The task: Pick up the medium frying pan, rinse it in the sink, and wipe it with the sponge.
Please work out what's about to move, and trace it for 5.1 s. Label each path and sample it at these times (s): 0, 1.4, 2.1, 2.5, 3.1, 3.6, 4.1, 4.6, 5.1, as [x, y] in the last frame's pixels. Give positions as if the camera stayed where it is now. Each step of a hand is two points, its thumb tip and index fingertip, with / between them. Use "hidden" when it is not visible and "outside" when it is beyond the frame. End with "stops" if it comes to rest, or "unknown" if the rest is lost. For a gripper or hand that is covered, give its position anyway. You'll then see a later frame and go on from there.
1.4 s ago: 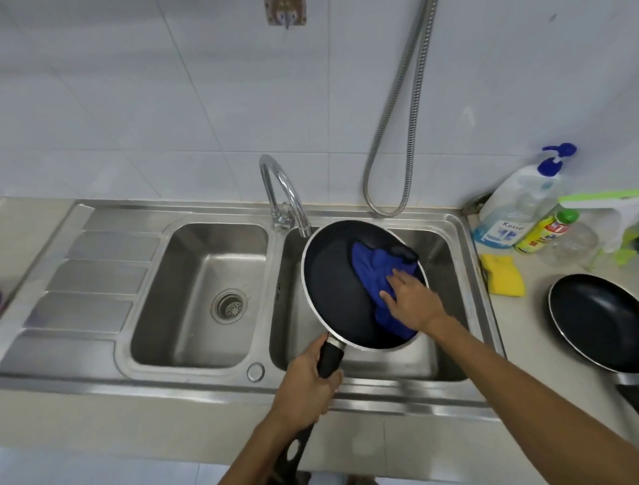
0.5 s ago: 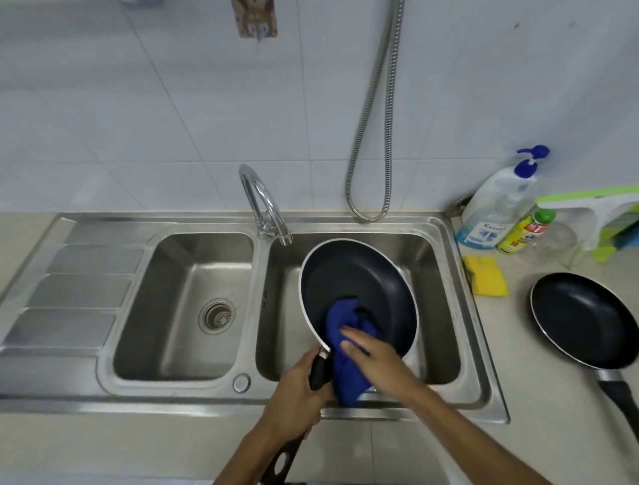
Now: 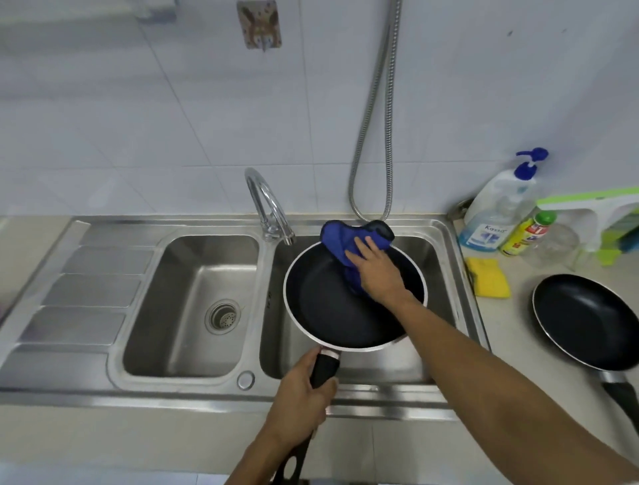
black frying pan with purple exterior: [354, 294] [354, 295] [355, 303] [333, 300] [353, 275] [350, 278] [341, 290] [366, 295] [357, 303]
blue cloth: [351, 248] [349, 323] [318, 264] [370, 311] [354, 285] [392, 268] [386, 258] [348, 256] [332, 330]
left hand: [334, 379]/[336, 350] [336, 385]/[339, 352] [340, 394]/[334, 363] [322, 370]/[323, 366] [327, 341]/[337, 348] [327, 344]/[339, 349] [331, 366]/[333, 350] [344, 385]/[346, 350] [326, 381]/[333, 351]
right hand: [362, 271]/[350, 252] [348, 328]/[350, 328] [310, 270]/[317, 260] [351, 293]/[358, 298] [344, 301]/[347, 290] [386, 255]/[386, 254] [377, 263]/[383, 247] [344, 265]/[339, 258] [324, 321]/[326, 319]

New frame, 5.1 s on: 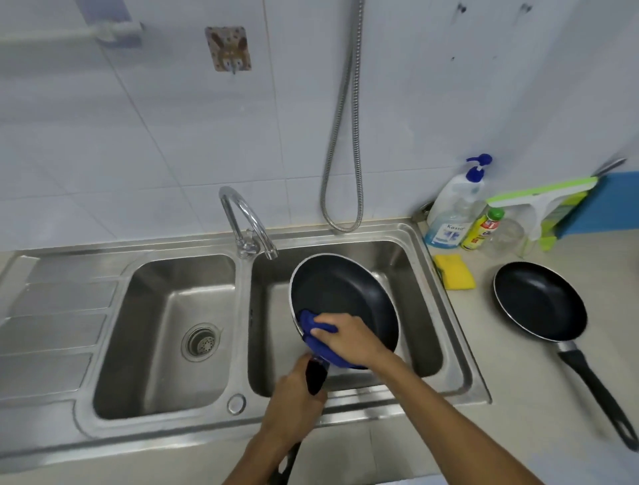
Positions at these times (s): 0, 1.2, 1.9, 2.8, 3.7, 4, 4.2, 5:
black frying pan with purple exterior: [343, 309] [322, 298] [330, 295] [392, 309] outside outside outside outside
blue cloth: [321, 339] [476, 348] [487, 363] stops
left hand: [322, 390]/[326, 360] [331, 373]/[330, 358] [375, 364]/[365, 354] [470, 406]/[436, 377] outside outside outside outside
right hand: [314, 330]/[314, 329] [482, 365]/[491, 342] [390, 396]/[368, 412] [488, 461]/[460, 460] outside outside outside outside

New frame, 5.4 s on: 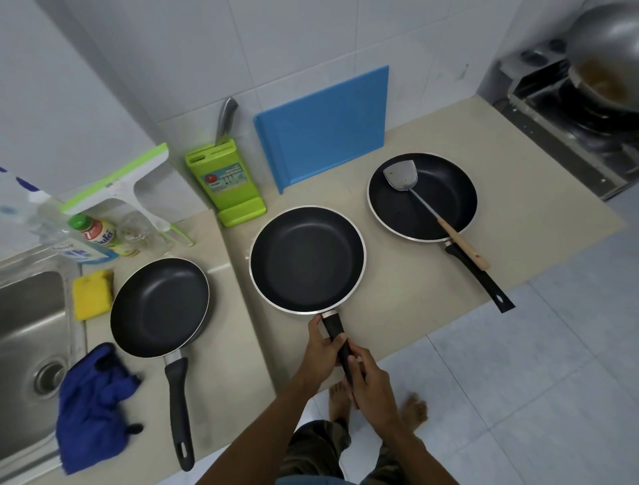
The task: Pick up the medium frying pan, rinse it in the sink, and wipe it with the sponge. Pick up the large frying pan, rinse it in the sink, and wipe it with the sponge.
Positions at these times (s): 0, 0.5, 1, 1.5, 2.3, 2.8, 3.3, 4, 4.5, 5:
large black frying pan: [422, 197] [422, 197] [422, 197] [422, 197] [422, 197] [417, 201] [413, 193] [232, 265] outside outside
metal spatula with wooden handle: [434, 214] [434, 214] [434, 214] [434, 214] [434, 214] [439, 213] [436, 212] [249, 327] outside outside
left hand: [344, 334]/[326, 314] [344, 335]/[327, 315] [343, 336]/[325, 316] [343, 338]/[320, 321] [449, 251]/[456, 259] [458, 250]/[475, 252] [456, 251]/[471, 256] [274, 416]/[310, 410] outside outside
right hand: [350, 359]/[346, 345] [352, 359]/[347, 346] [353, 358]/[347, 348] [358, 355]/[353, 354] [507, 268]/[501, 269] [489, 260]/[478, 281] [488, 282]/[485, 295] [333, 476]/outside outside outside

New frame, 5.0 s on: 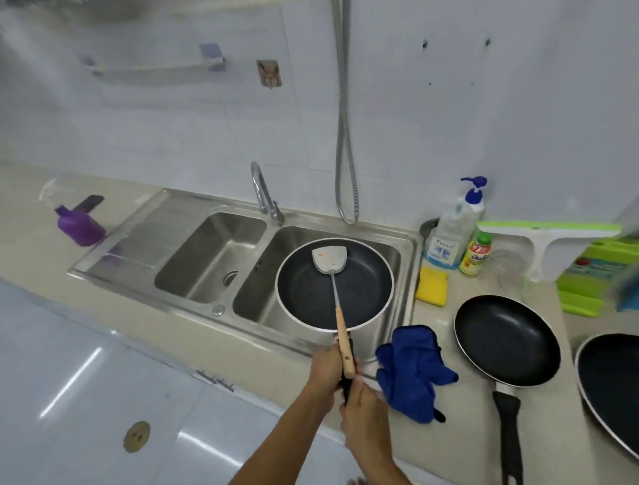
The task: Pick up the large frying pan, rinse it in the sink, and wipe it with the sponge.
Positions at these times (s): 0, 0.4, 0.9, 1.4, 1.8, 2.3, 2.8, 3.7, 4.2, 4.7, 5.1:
large black frying pan: [334, 284] [322, 272] [306, 273] [304, 274] [297, 275] [301, 275] [305, 277] [305, 275] [306, 274] [301, 272] [304, 269]
metal spatula with wooden handle: [337, 305] [318, 286] [293, 282] [293, 280] [284, 278] [288, 277] [287, 268] [341, 288] [339, 283] [316, 287] [316, 287]
left hand: [342, 347]/[356, 359] [315, 320]/[322, 330] [291, 316]/[285, 329] [292, 314]/[290, 327] [285, 307]/[282, 320] [284, 307]/[286, 316] [283, 310]/[287, 321] [292, 316]/[289, 320] [295, 314]/[294, 323] [289, 317]/[288, 325] [261, 225]/[263, 217]
right hand: [357, 383]/[342, 385] [321, 345]/[327, 346] [283, 333]/[285, 329] [282, 323]/[274, 330] [278, 320]/[274, 326] [285, 318]/[275, 332] [282, 289]/[290, 299] [339, 318]/[345, 330] [322, 318]/[328, 322] [300, 308]/[280, 326] [290, 315]/[286, 335]

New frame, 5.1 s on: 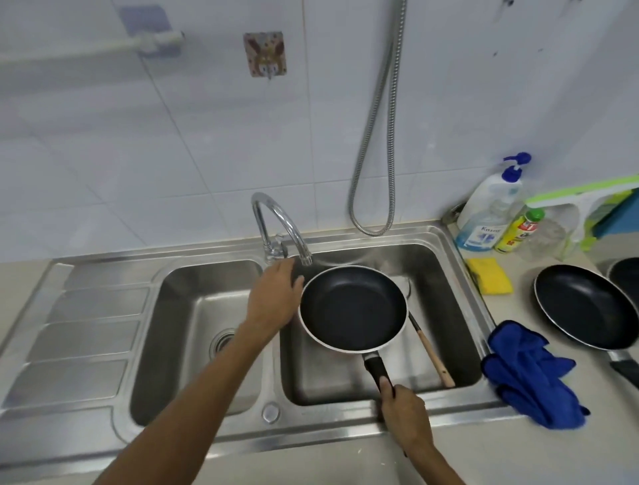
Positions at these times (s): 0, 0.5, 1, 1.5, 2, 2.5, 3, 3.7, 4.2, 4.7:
yellow sponge: [489, 276] [489, 276] [489, 276] [489, 276] [489, 276] [489, 276] [489, 276] [483, 266] [429, 271] [327, 333]
left hand: [300, 278]/[294, 266] [292, 257]/[285, 241] [289, 271]/[281, 252] [280, 246]/[276, 253] [276, 239]/[274, 243] [297, 279]/[289, 278] [388, 375]/[386, 403] [394, 383]/[386, 403] [383, 386]/[374, 406] [373, 388]/[366, 404]
right hand: [385, 377]/[385, 402] [395, 396]/[392, 421] [390, 399]/[388, 424] [390, 397]/[386, 423] [389, 397]/[384, 415] [394, 394]/[388, 416] [378, 403]/[371, 413] [482, 279]/[487, 281] [441, 282]/[442, 266] [342, 334]/[333, 328]

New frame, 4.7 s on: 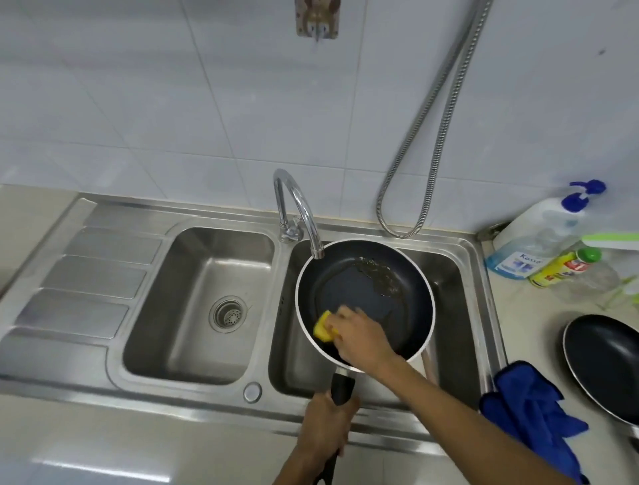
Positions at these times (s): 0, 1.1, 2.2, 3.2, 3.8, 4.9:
large black frying pan: [364, 305] [362, 317] [374, 303] [366, 312] [373, 321] [357, 320]
yellow sponge: [326, 326] [309, 312] [303, 280] [334, 271] [350, 289] [500, 280]
left hand: [358, 399]/[347, 413] [352, 407]/[341, 424] [357, 396]/[345, 412] [358, 407]/[345, 423] [368, 408]/[355, 428] [358, 402]/[353, 422]
right hand: [339, 335]/[331, 326] [328, 326]/[310, 312] [313, 295]/[306, 281] [348, 286]/[341, 269] [363, 304]/[358, 285] [506, 294]/[510, 292]

